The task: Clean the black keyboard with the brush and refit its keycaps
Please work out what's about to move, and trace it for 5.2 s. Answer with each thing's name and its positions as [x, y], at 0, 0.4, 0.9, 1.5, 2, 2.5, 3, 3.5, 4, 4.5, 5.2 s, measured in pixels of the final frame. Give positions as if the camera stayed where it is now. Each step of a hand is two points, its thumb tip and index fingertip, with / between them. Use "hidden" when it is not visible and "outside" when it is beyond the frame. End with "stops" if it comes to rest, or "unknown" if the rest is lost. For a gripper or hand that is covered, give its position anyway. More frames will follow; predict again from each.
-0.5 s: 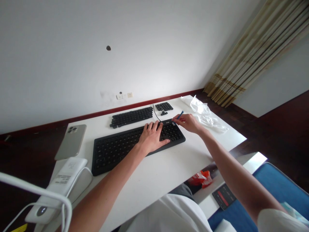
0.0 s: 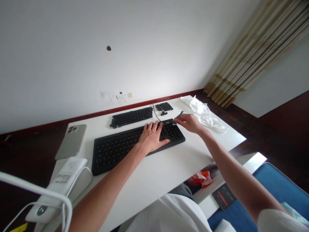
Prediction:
small blue cleaning brush: [179, 117] [176, 117] [181, 118] [182, 119] [184, 121] stops
right hand: [174, 120]/[173, 122] [173, 120]/[173, 122] [177, 120]/[177, 123] [179, 120]/[178, 123] [181, 118]/[178, 126] [183, 118]/[179, 126] [183, 117]/[179, 126] [183, 117]/[179, 125] [182, 118]/[179, 126] [181, 119]/[179, 127] [181, 119]/[176, 127]

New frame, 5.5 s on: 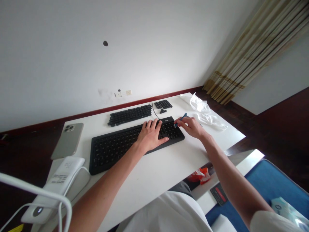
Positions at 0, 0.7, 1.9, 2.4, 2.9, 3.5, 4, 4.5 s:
small blue cleaning brush: [181, 119] [181, 120] [185, 128] [185, 128] [183, 134] [183, 134] [181, 133] [180, 134]
right hand: [177, 121]/[175, 124] [178, 122]/[174, 123] [184, 126]/[181, 132] [183, 127]/[181, 133] [180, 136]/[175, 137] [180, 135]/[175, 137] [178, 134]/[175, 133] [177, 137]/[173, 136]

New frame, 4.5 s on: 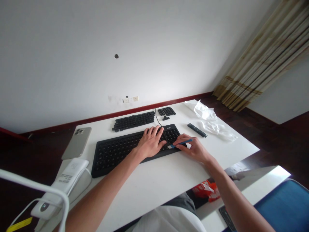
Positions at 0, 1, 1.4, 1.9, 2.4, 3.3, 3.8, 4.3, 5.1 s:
small blue cleaning brush: [181, 143] [188, 135] [187, 136] [189, 137] [185, 133] [178, 121] [178, 121] [177, 123] [177, 123]
right hand: [177, 145]/[174, 144] [186, 135]/[184, 139] [185, 136]/[184, 140] [186, 138]/[184, 141] [184, 138]/[182, 140] [173, 121]/[181, 127] [173, 121]/[181, 127] [172, 124]/[180, 128] [172, 124]/[180, 129]

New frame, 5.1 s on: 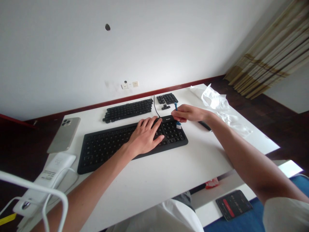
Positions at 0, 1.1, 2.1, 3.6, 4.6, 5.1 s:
small blue cleaning brush: [177, 115] [174, 119] [174, 128] [185, 107] stops
white wet wipe: [235, 124] [235, 124] [235, 124] [246, 133] [165, 125] [106, 142]
left hand: [163, 135]/[162, 120] [163, 135]/[162, 120] [160, 133]/[163, 121] [161, 133]/[162, 120] [96, 144]/[94, 131] [79, 144]/[83, 131]
right hand: [171, 116]/[181, 122] [170, 121]/[177, 128] [170, 128]/[176, 138] [241, 133]/[242, 134] [143, 136]/[154, 118] [81, 174]/[92, 144]

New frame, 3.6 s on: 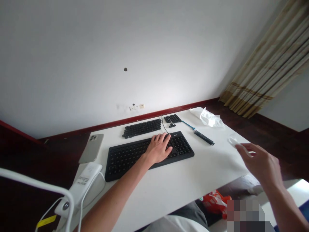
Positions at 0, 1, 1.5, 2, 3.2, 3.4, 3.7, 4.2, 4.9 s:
white wet wipe: [237, 144] [176, 138] [131, 152] [175, 143] hidden hidden [218, 135] stops
left hand: [171, 146]/[170, 136] [122, 154]/[120, 144] [112, 153]/[113, 143] [105, 153]/[108, 145] unknown
right hand: [234, 145]/[237, 147] [157, 148]/[164, 134] [112, 178]/[117, 155] [158, 152]/[165, 138] unknown

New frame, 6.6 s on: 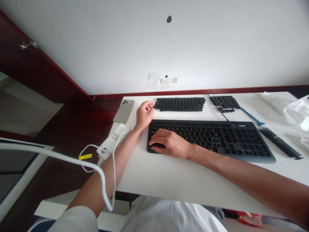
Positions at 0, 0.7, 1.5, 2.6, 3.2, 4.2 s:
left hand: [151, 109]/[155, 105] [151, 109]/[155, 106] [151, 108]/[155, 106] [158, 112]/[160, 112] [158, 112]/[162, 109] [159, 115]/[160, 110]
right hand: [153, 148]/[150, 147] [152, 148]/[152, 150] [154, 153]/[157, 157] [154, 145]/[152, 147] stops

